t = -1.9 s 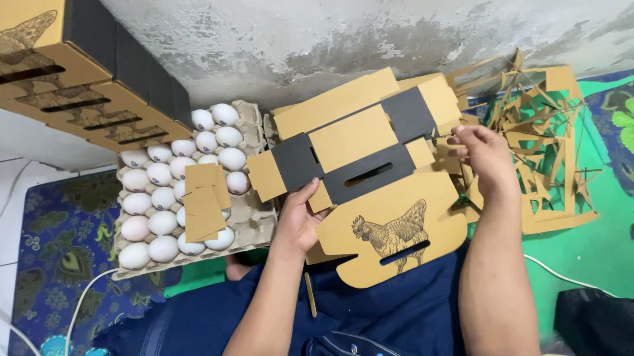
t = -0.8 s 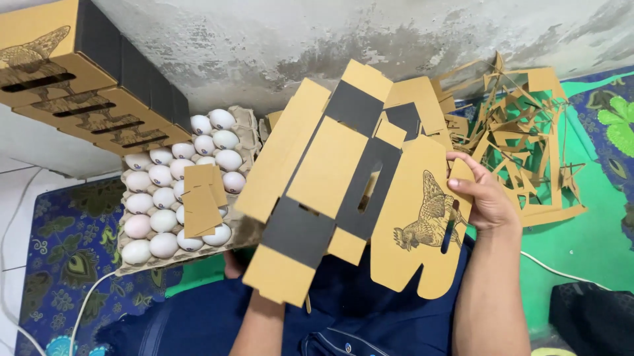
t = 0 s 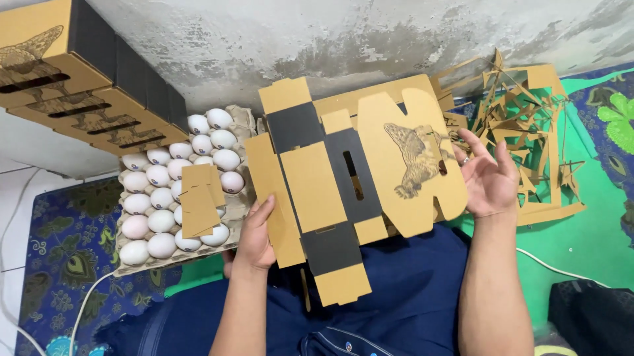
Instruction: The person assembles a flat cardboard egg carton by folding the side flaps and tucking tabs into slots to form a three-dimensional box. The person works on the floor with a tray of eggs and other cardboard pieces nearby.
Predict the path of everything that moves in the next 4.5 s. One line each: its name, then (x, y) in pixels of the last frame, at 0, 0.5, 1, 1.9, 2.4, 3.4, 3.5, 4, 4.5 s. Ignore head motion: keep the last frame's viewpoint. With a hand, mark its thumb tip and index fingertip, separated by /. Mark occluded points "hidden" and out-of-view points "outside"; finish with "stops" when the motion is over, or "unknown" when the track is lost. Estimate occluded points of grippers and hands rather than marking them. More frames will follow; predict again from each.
tan and black cardboard carton blank with chicken print: (349, 177) (342, 158) (350, 163) (354, 159) (361, 162) stops
left hand: (271, 198)/(276, 187) (283, 207)/(294, 195) (323, 223)/(332, 216) (327, 216)/(327, 209) (324, 214)/(326, 209) (318, 207)/(311, 207) (316, 209)/(310, 209) (311, 206)/(307, 209) (315, 203)/(313, 207)
right hand: (503, 143)/(463, 132) (440, 157)/(426, 143) (409, 163)/(412, 152) (419, 154)/(427, 141) (421, 161)/(435, 145) (337, 204)/(333, 197) (332, 208)/(331, 206) (327, 240)/(323, 213) (321, 237)/(323, 212)

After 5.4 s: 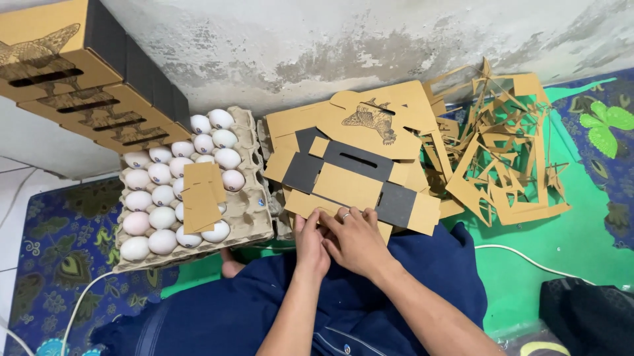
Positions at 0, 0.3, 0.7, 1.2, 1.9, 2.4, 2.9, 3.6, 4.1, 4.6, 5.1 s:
small oblong cardboard handle cutout: hidden hidden hidden hidden hidden hidden hidden (336, 212) (336, 213) (337, 226) (330, 234)
left hand: (317, 211)/(305, 202) (314, 212)/(303, 202) (313, 211)/(303, 202) (315, 210)/(316, 200) (314, 211)/(319, 205) (321, 206)/(333, 201) (321, 209)/(334, 202) (331, 211)/(341, 204) (330, 210)/(341, 204) (323, 218)/(336, 213) (313, 224)/(325, 213)
right hand: (325, 244)/(322, 217) (334, 239)/(329, 217) (334, 240)/(329, 218) (341, 238)/(335, 220) (342, 237)/(337, 219) (356, 228)/(347, 223) (362, 226)/(356, 227) (368, 225)/(356, 225) (365, 226)/(356, 226) (348, 225)/(345, 217) (336, 229)/(336, 226)

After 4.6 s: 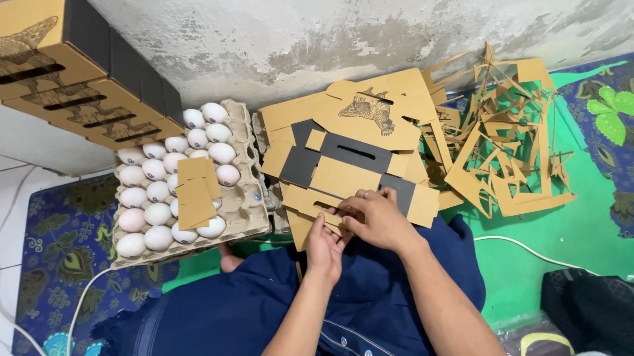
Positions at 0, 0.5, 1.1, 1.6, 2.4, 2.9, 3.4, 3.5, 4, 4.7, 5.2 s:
tan and black cardboard carton blank with chicken print: (355, 155) (354, 156) (352, 157) (355, 156) (330, 160) (322, 186) (352, 152) (355, 155) (375, 176) (346, 149) (342, 160)
small oblong cardboard handle cutout: (334, 222) (326, 230) (366, 170) hidden hidden hidden hidden hidden hidden hidden hidden
left hand: (319, 213)/(333, 208) (309, 219)/(321, 208) (327, 216)/(323, 216) (328, 217)/(317, 219) (285, 207)/(269, 195) (208, 167)/(237, 158) (239, 154)/(250, 132) (239, 159)/(246, 133) (300, 188)/(303, 174) (311, 201)/(309, 194) (329, 218)/(327, 214)
right hand: (345, 220)/(342, 212) (332, 224)/(332, 221) (359, 184)/(362, 186) (413, 146)/(414, 142) (424, 143)/(423, 143) (387, 158)/(383, 151) (437, 152)/(433, 144) (448, 153)/(442, 150) (468, 147)/(454, 145) (460, 157)/(440, 127) (430, 156)/(437, 144)

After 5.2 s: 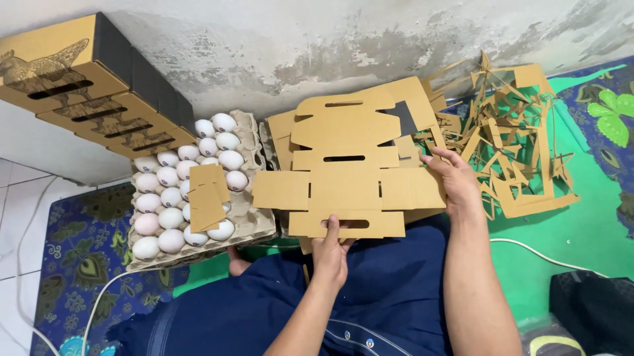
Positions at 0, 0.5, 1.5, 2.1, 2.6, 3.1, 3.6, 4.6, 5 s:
left hand: (333, 219)/(332, 216) (365, 250)/(343, 229) (328, 233)/(325, 229) (363, 206)/(355, 178) (359, 208)/(347, 175) (325, 185)/(308, 161) (323, 182)/(309, 165) (343, 180)/(329, 157) (344, 179)/(332, 160)
right hand: (429, 159)/(436, 148) (436, 166)/(446, 151) (434, 153)/(440, 142) (424, 154)/(429, 145) (335, 174)/(338, 156) (328, 180)/(332, 159) (329, 180)/(329, 160) (330, 181)/(335, 156) (333, 181)/(338, 152)

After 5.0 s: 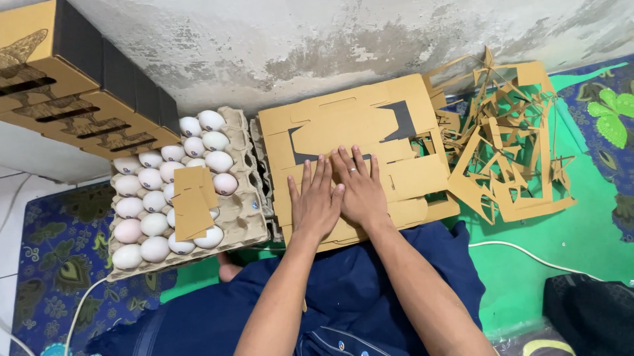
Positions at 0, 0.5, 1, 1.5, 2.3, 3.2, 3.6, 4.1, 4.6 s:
left hand: (341, 185)/(328, 163) (342, 190)/(330, 169) (343, 187)/(329, 166) (341, 191)/(329, 167) (383, 188)/(371, 157) (373, 197)/(369, 151) (374, 201)/(368, 155) (375, 196)/(369, 155) (371, 193)/(368, 153)
right hand: (329, 186)/(334, 154) (329, 190)/(333, 159) (331, 188)/(333, 161) (357, 172)/(355, 149) (397, 160)/(402, 148) (352, 169)/(372, 155) (353, 170)/(374, 156) (356, 171)/(377, 152) (357, 176)/(375, 154)

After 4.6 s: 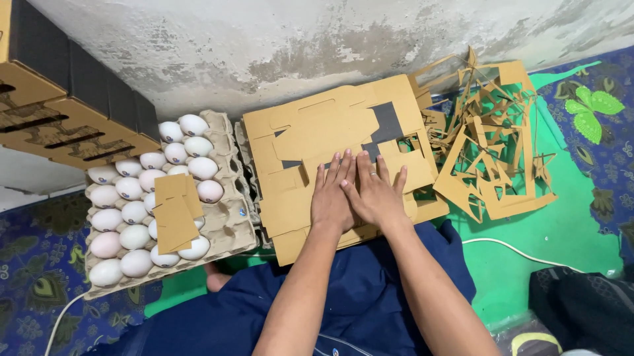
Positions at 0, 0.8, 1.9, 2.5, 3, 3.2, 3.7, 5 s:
left hand: (359, 198)/(355, 158) (369, 190)/(351, 157) (369, 190)/(352, 158) (370, 190)/(352, 158) (370, 191)/(352, 160) (370, 191)/(352, 160) (368, 194)/(351, 161) (366, 198)/(367, 181)
right hand: (345, 182)/(362, 158) (369, 167)/(382, 151) (376, 131)/(382, 127) (377, 127)/(381, 124) (369, 126)/(363, 123) (367, 124)/(359, 123) (346, 138)/(347, 130) (373, 129)/(369, 124)

